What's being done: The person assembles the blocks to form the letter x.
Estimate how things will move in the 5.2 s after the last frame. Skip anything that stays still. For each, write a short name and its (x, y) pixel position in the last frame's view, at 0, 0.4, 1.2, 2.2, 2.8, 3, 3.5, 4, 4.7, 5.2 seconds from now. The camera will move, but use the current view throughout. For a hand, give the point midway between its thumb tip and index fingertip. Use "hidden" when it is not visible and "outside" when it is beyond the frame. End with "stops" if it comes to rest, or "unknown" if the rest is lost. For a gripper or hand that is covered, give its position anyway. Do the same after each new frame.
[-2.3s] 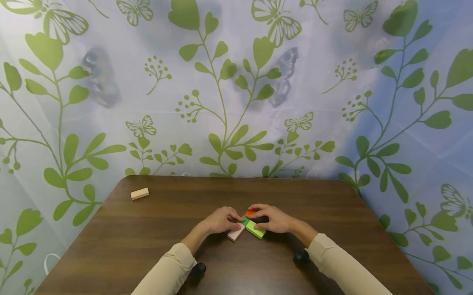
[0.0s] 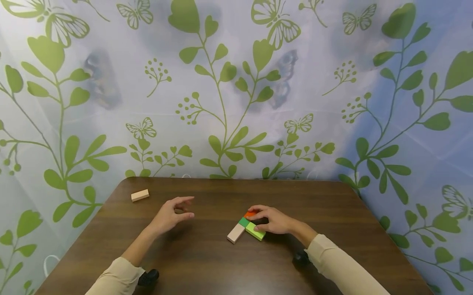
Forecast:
plain light wooden block: (140, 195) (140, 195) (140, 195) (141, 195) (144, 200) (145, 200) (156, 199) (164, 200) (169, 203) (177, 205)
left hand: (196, 207) (177, 199) (144, 190) (140, 197) (144, 203) (145, 203) (155, 203) (164, 202) (170, 204) (177, 205)

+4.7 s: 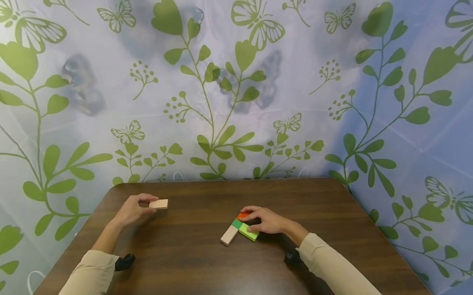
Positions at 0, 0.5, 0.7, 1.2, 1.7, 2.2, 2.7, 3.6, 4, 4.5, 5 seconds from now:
plain light wooden block: (158, 204) (165, 205) (168, 205) (177, 204) (186, 205) (195, 207) (207, 211) (222, 217) stops
left hand: (160, 205) (167, 206) (169, 206) (178, 205) (187, 205) (196, 208) (208, 211) (222, 217) (224, 217) stops

